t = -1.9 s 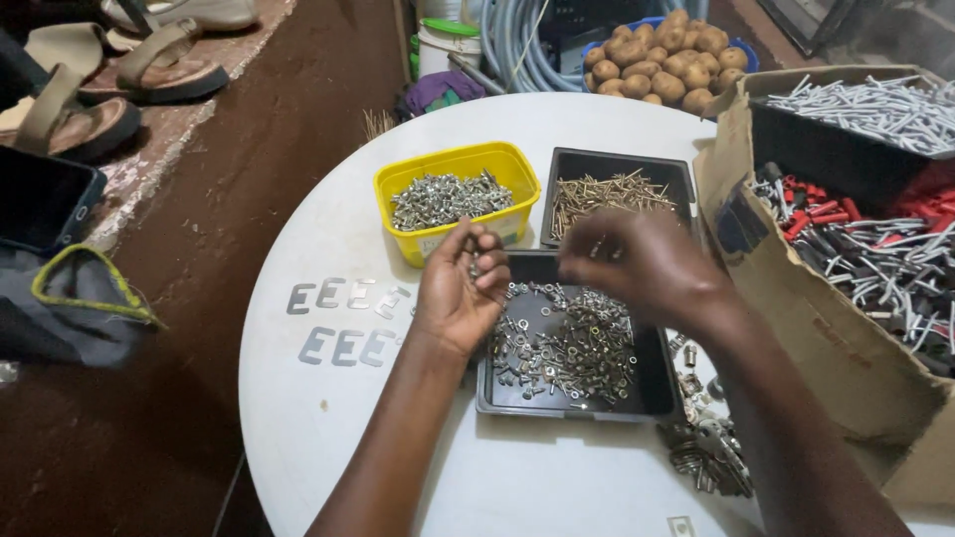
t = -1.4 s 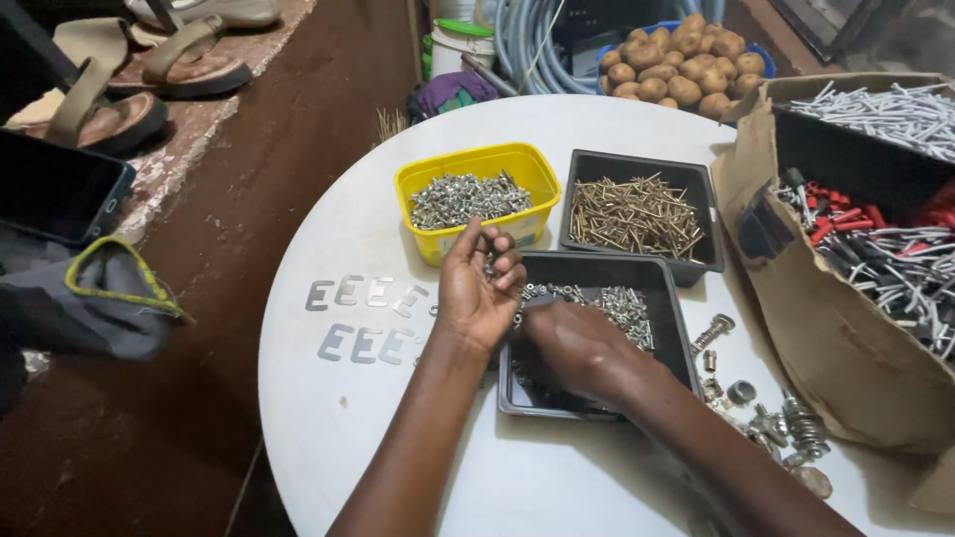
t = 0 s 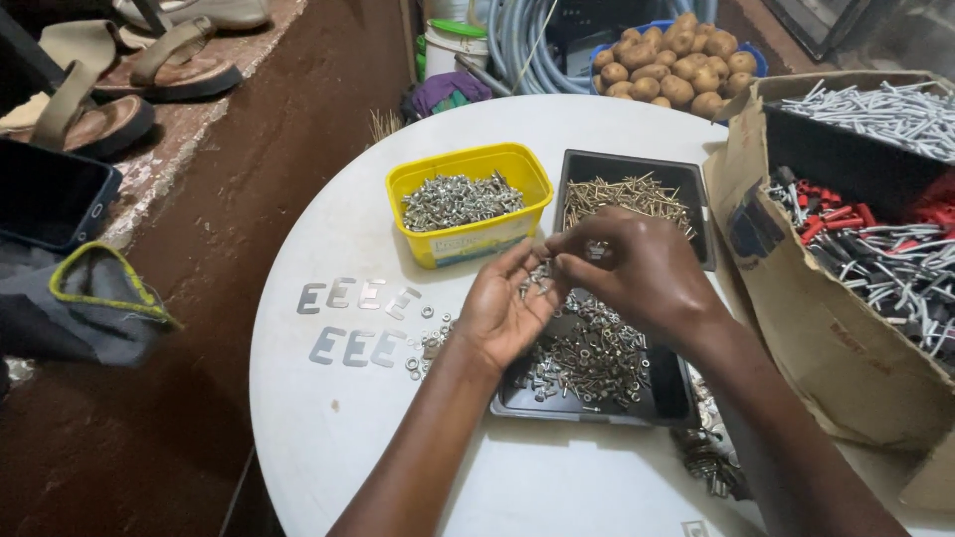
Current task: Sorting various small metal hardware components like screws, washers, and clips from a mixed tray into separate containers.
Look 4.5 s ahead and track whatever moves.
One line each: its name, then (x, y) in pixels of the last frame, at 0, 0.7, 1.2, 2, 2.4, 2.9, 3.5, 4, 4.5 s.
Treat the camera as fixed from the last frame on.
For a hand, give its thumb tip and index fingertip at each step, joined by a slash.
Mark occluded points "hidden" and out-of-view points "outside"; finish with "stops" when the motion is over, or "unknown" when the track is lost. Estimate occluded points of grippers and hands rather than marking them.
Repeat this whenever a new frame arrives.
handful of small silver screws: (536, 277) (509, 260) (501, 257) (542, 285) (477, 261) (493, 260) (525, 280) (481, 269) (479, 271)
left hand: (520, 242)/(546, 240) (471, 217)/(523, 208) (459, 214)/(515, 204) (528, 239)/(564, 247) (476, 222)/(489, 226) (473, 222)/(503, 207) (513, 247)/(543, 239) (466, 221)/(486, 207) (465, 221)/(493, 190)
right hand: (555, 268)/(556, 260) (526, 360)/(519, 348) (524, 370)/(522, 358) (569, 281)/(568, 266) (539, 369)/(530, 356) (531, 369)/(521, 367) (538, 285)/(541, 254) (508, 399)/(523, 379) (508, 368)/(524, 359)

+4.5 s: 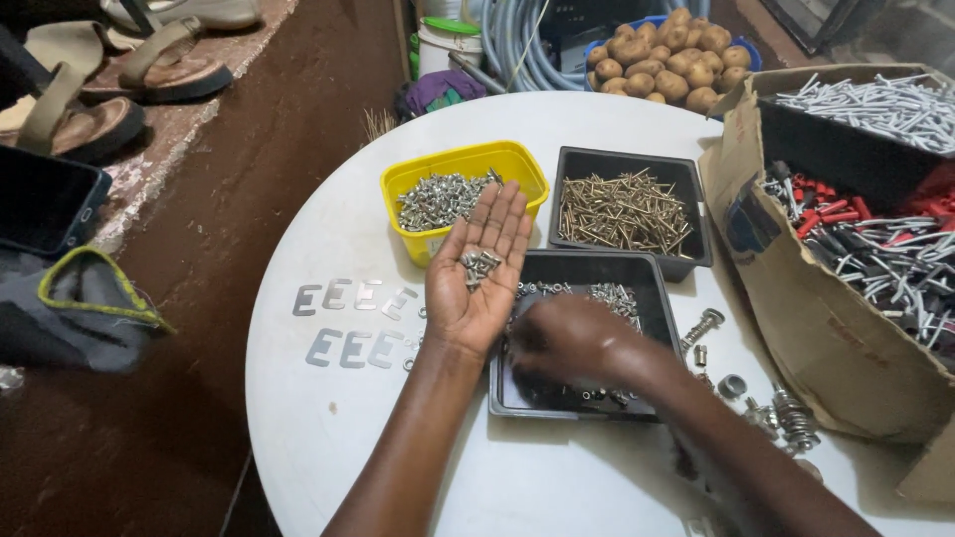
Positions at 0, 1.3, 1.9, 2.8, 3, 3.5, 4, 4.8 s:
handful of small silver screws: (477, 268) (470, 271) (469, 271) (469, 271) (452, 270) hidden hidden hidden
left hand: (463, 218)/(490, 187) (454, 225)/(483, 210) (454, 223)/(483, 210) (450, 223)/(480, 209) (435, 232)/(458, 219) (449, 136)/(456, 150) (550, 265)/(546, 258) (553, 279)/(557, 269)
right hand: (507, 365)/(523, 356) (599, 309)/(606, 298) (604, 344)/(609, 330) (603, 369)/(594, 347) (586, 352)/(588, 343) (593, 316)/(596, 298) (580, 278)/(580, 266) (575, 267)/(562, 281)

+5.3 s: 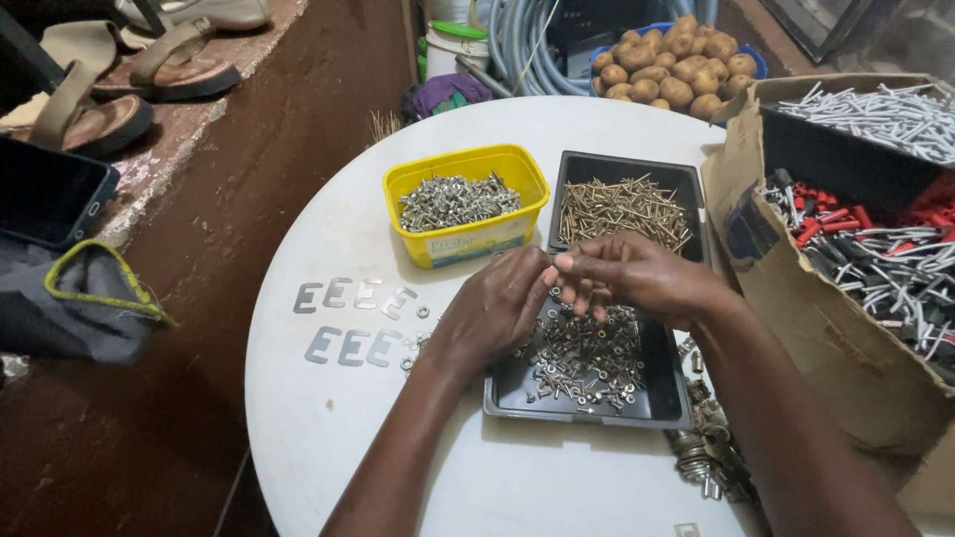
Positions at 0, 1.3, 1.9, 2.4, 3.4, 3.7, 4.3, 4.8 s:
left hand: (556, 279)/(547, 284) (549, 268)/(542, 281) (545, 265)/(535, 279) stops
right hand: (565, 259)/(547, 282) (564, 245)/(544, 284) (562, 250)/(548, 283) (555, 269)/(545, 263) (556, 258)/(538, 276) stops

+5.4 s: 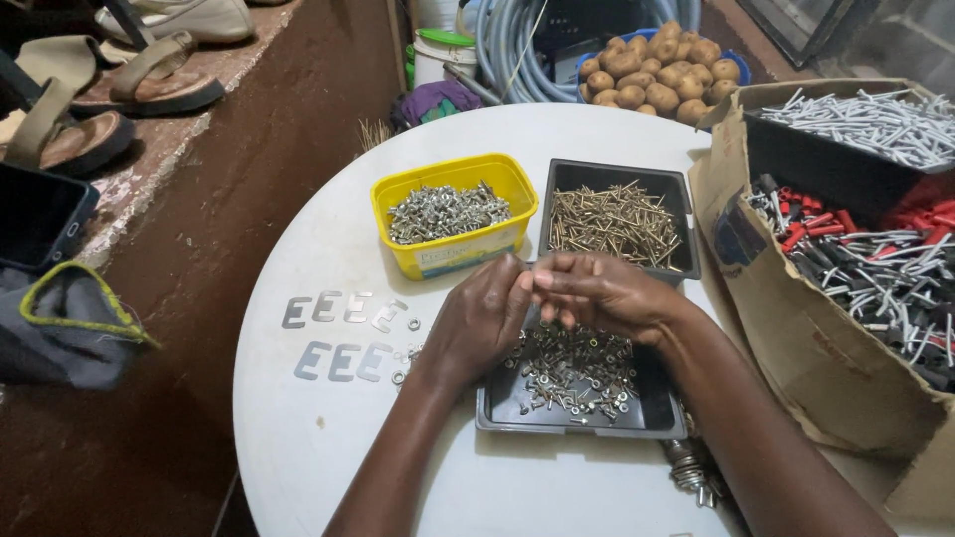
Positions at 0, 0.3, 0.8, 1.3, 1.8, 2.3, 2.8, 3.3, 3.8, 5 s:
left hand: (530, 280)/(524, 291) (526, 276)/(527, 287) (527, 278)/(524, 288) (532, 280)/(524, 291) (522, 271)/(522, 278) (448, 220)/(434, 231) (444, 218)/(437, 212) (520, 295)/(523, 300) (527, 298)/(524, 298) (535, 275)/(529, 270)
right hand: (543, 276)/(532, 284) (549, 251)/(525, 291) (548, 253)/(524, 283) (542, 286)/(531, 258) (547, 268)/(532, 277) (565, 283)/(567, 277) (552, 307)/(550, 300) (538, 312)/(534, 301) (533, 311)/(527, 302) (554, 263)/(537, 268)

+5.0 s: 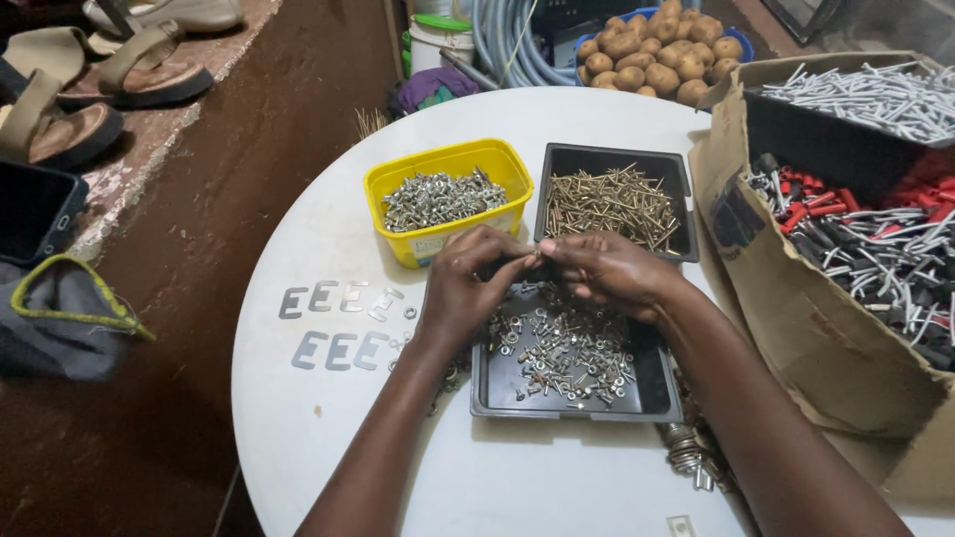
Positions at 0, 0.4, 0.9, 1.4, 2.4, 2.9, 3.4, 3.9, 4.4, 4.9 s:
right hand: (551, 250)/(534, 256) (550, 254)/(538, 251) (553, 249)/(540, 255) (556, 242)/(563, 265) (556, 246)/(561, 266) (555, 248)/(561, 265) (553, 239)/(549, 269) stops

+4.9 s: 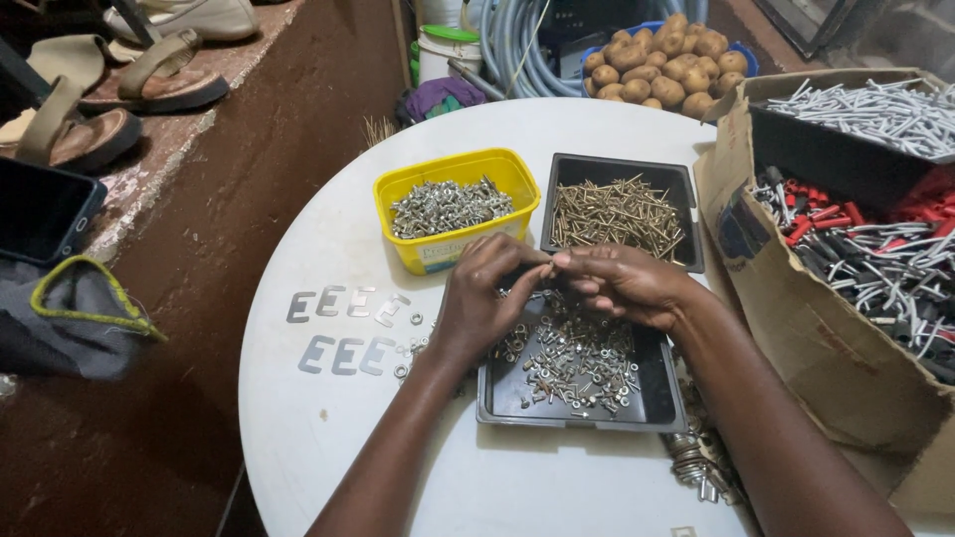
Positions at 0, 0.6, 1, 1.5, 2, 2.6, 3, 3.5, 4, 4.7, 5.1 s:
left hand: (548, 270)/(542, 266) (547, 271)/(541, 265) (550, 269)/(544, 266) (547, 269)/(545, 264) (544, 270)/(541, 263) (540, 272)/(530, 266) (510, 254)/(516, 249) (520, 282)/(513, 274) (570, 355)/(568, 335) (548, 320)/(553, 310) (562, 362)/(562, 354)
right hand: (561, 261)/(555, 272) (557, 259)/(553, 272) (563, 242)/(549, 268) (560, 258)/(548, 271) (562, 257)/(548, 269) (587, 227)/(558, 244) (543, 297)/(540, 289) (560, 298)/(559, 287) (613, 290)/(617, 284) (598, 251)/(579, 268) (592, 251)/(599, 284)

